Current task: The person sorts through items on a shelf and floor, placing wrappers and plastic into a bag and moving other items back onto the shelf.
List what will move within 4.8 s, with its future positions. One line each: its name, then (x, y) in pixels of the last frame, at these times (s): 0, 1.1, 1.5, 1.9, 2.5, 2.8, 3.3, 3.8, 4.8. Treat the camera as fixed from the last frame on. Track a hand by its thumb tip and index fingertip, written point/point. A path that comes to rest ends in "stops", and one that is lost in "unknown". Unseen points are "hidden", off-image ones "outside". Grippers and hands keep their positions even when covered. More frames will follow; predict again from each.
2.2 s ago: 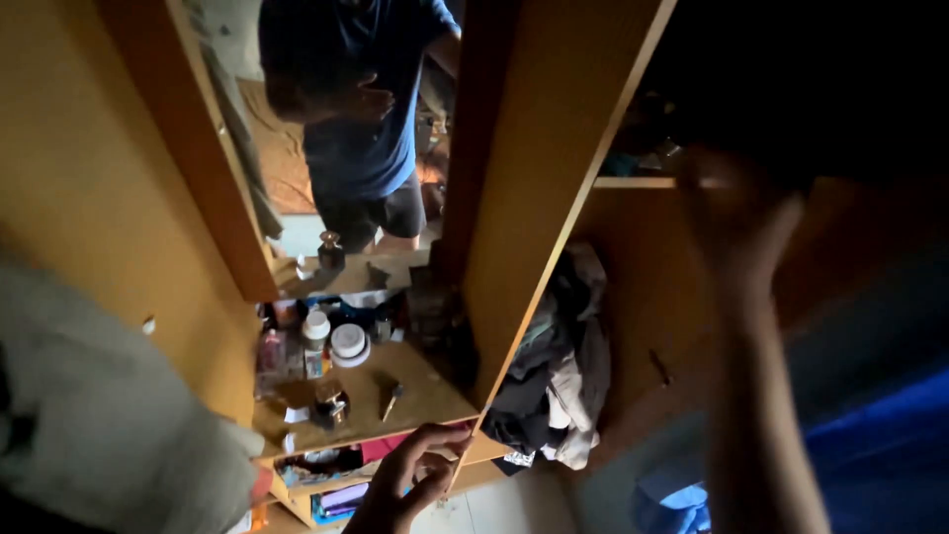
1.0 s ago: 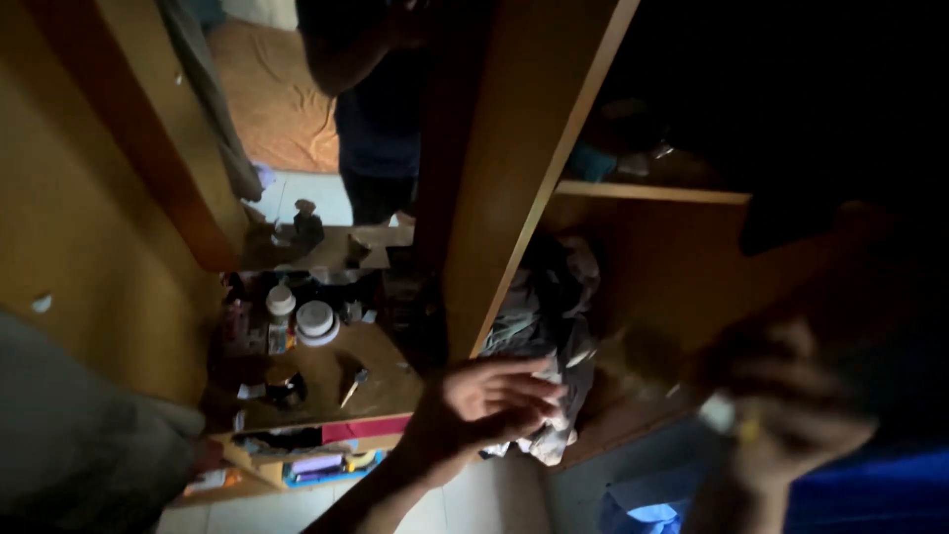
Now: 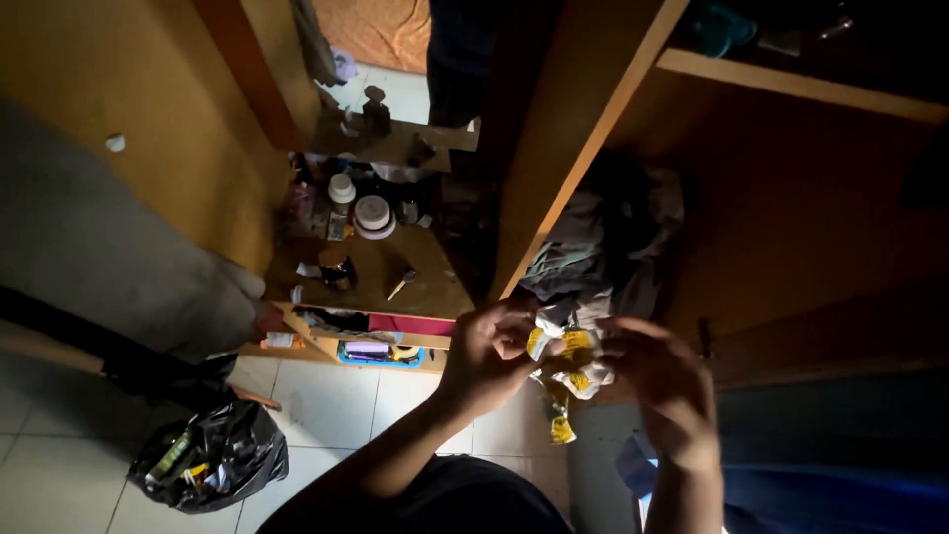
yellow and silver wrappers: (564, 363) (552, 372) (494, 362) (444, 330) (383, 316) (390, 323) (433, 421) (460, 475) (441, 388)
left hand: (563, 353)/(546, 320) (554, 382)/(539, 355) (488, 383)/(476, 368) (428, 348)/(422, 344) (377, 329)/(375, 315) (390, 341)/(379, 347) (410, 440)/(411, 421) (400, 329)/(399, 320) (403, 345)/(391, 329)
right hand: (638, 385)/(614, 336) (565, 387)/(574, 373) (503, 374)/(503, 366) (450, 349)/(450, 347) (390, 335)/(403, 326) (377, 337)/(380, 337) (425, 442)/(427, 437) (460, 510)/(459, 496) (441, 392)/(444, 387)

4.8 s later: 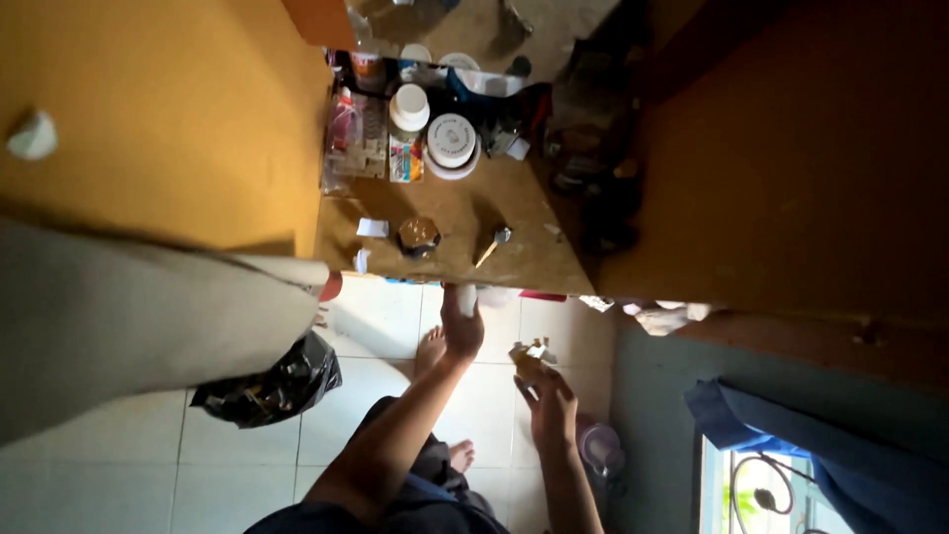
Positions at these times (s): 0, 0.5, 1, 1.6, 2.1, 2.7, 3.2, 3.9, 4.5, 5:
yellow and silver wrappers: (529, 360) (548, 413) (550, 465) (567, 416) (601, 426) outside outside outside outside outside
white and green plastic bag: (474, 298) (496, 376) (514, 462) (535, 410) (531, 413) outside outside outside outside outside
left hand: (474, 296)/(459, 277) (465, 398)/(458, 394) (476, 467)/(478, 431) (482, 354)/(493, 337) (531, 404)/(531, 397) (523, 484)/(520, 478) outside outside outside (238, 509)/(240, 502)
right hand: (530, 368)/(531, 358) (542, 427)/(549, 420) (553, 486)/(555, 483) (569, 433)/(566, 432) (601, 454)/(590, 446) outside outside outside outside outside

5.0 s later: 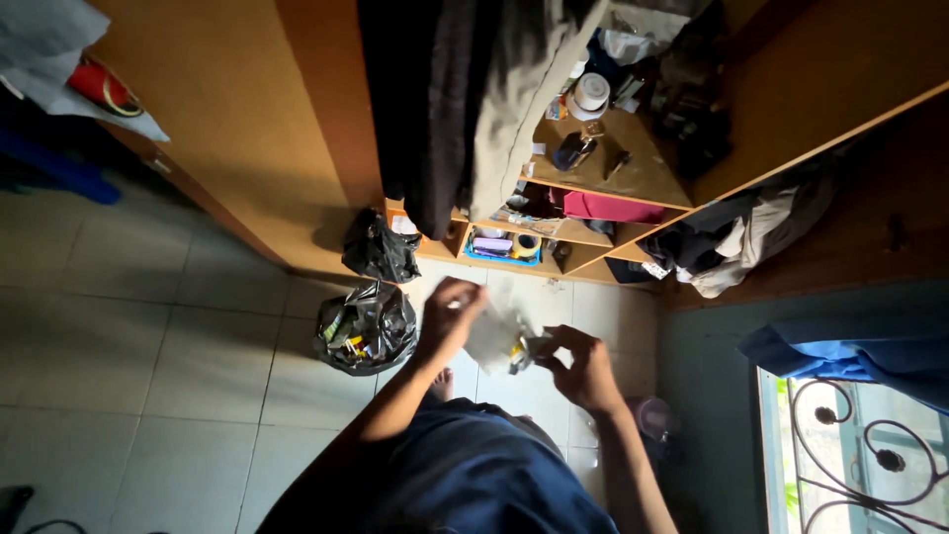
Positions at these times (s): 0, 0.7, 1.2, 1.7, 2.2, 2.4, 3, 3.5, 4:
yellow and silver wrappers: (523, 353) (595, 336) (691, 281) (596, 274) (578, 282) (586, 269) hidden hidden hidden
white and green plastic bag: (498, 332) (548, 321) (600, 259) (615, 250) (611, 252) (606, 247) (594, 252) (582, 278) (489, 361)
left hand: (486, 295)/(480, 298) (535, 292)/(537, 287) (593, 255)/(592, 238) (610, 253)/(601, 222) (606, 264)/(603, 225) (601, 259)/(597, 219) (577, 269)/(576, 228) (561, 296)/(571, 257) (464, 296)/(469, 294)
right hand: (531, 360)/(540, 351) (601, 345)/(603, 337) (694, 295)/(700, 290) (628, 284)/(629, 295) (591, 310)/(598, 286) (588, 281)/(586, 264) (521, 289)/(528, 278) (507, 321)/(510, 319) (486, 362)/(469, 360)

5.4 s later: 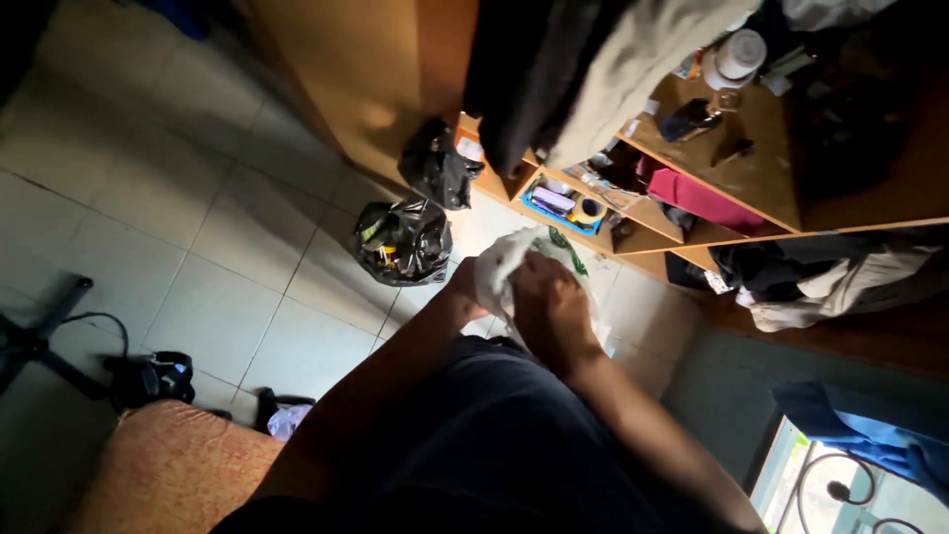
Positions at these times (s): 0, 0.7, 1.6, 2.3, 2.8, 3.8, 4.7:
white and green plastic bag: (526, 282) (555, 298) (655, 251) (627, 233) (616, 229) (661, 227) (707, 206)
silver foil wrapper: hidden (635, 258) outside (872, 204) (838, 186) (773, 130) (808, 136)
left hand: (477, 224)/(518, 248) (454, 225)/(486, 244) (558, 187)/(586, 203) (593, 173)/(616, 186) (603, 174)/(623, 184) (563, 202)/(582, 201) (562, 201)/(578, 196)
right hand: (520, 290)/(519, 281) (693, 229)/(688, 223) outside (801, 233)/(849, 217) (846, 173)/(909, 168) (748, 128)/(749, 115) (727, 249)/(742, 243)

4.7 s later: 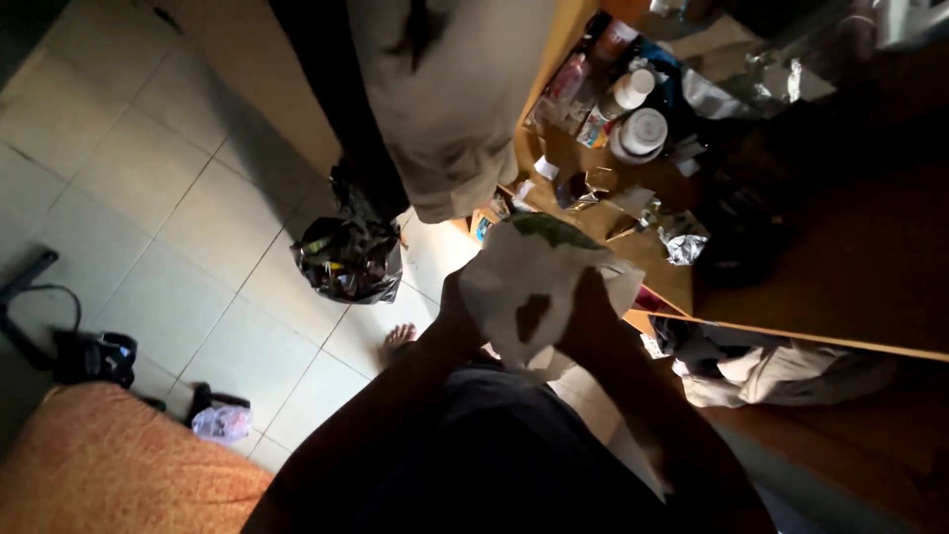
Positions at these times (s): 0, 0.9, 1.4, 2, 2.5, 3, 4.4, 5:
white and green plastic bag: (541, 292) (513, 307) (506, 303) (490, 298) (510, 303) (542, 325) (540, 322) (535, 307)
clear zip bag: hidden (519, 302) (549, 297) (747, 287) (733, 315) (800, 330) (666, 231) (666, 231)
left hand: (417, 262)/(442, 258) (428, 259)/(449, 253) (431, 256)/(452, 248) (469, 257)/(493, 243) (508, 273)/(482, 244) (483, 248)/(498, 244) (497, 293)/(485, 309) (480, 284)/(472, 287)
right hand: (522, 346)/(543, 341) (535, 312)/(521, 302) (558, 321)/(579, 245) (748, 315)/(795, 305) (741, 317)/(741, 316) (828, 321)/(782, 289) (609, 340)/(625, 340) (576, 356)/(572, 334)

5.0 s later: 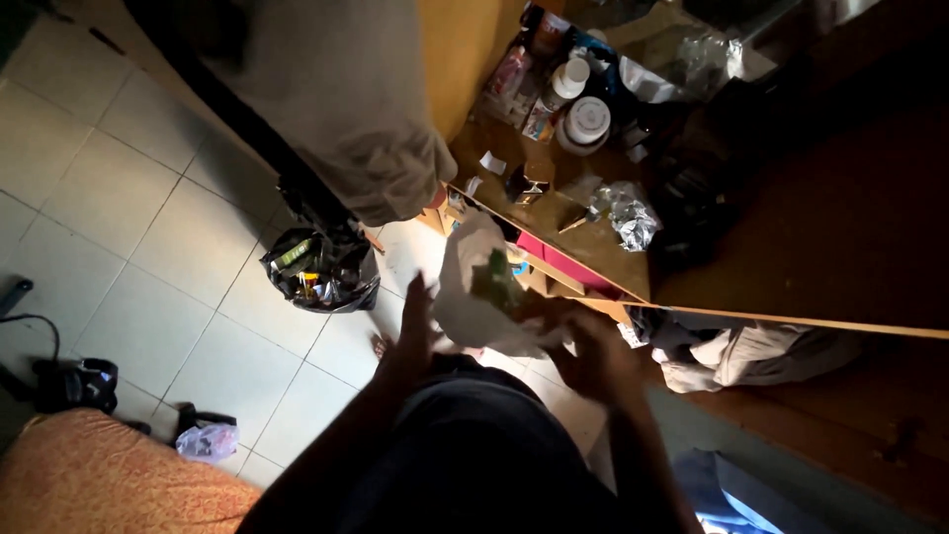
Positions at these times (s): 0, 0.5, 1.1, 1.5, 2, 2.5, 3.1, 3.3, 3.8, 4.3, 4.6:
white and green plastic bag: (492, 294) (523, 326) (503, 354) (407, 404) (291, 457) (278, 469) (271, 458) (292, 442) (282, 479) (273, 409) (307, 412)
left hand: (439, 275)/(436, 279) (504, 356)/(505, 270) (492, 320)/(490, 323) (400, 364)/(419, 362) (279, 427)/(295, 390) (273, 434)/(272, 437) (283, 458)/(274, 455) (312, 434)/(306, 422) (301, 446)/(313, 425) (267, 355)/(268, 352) (277, 362)/(277, 356)
right hand: (529, 338)/(522, 316) (526, 380)/(515, 372) (563, 356)/(540, 365) (448, 353)/(445, 375) (318, 411)/(312, 433) (307, 426)/(301, 418) (289, 442)/(301, 435) (292, 441)/(301, 432) (282, 459)/(300, 481) (269, 484)/(279, 495) (296, 483)/(347, 439)

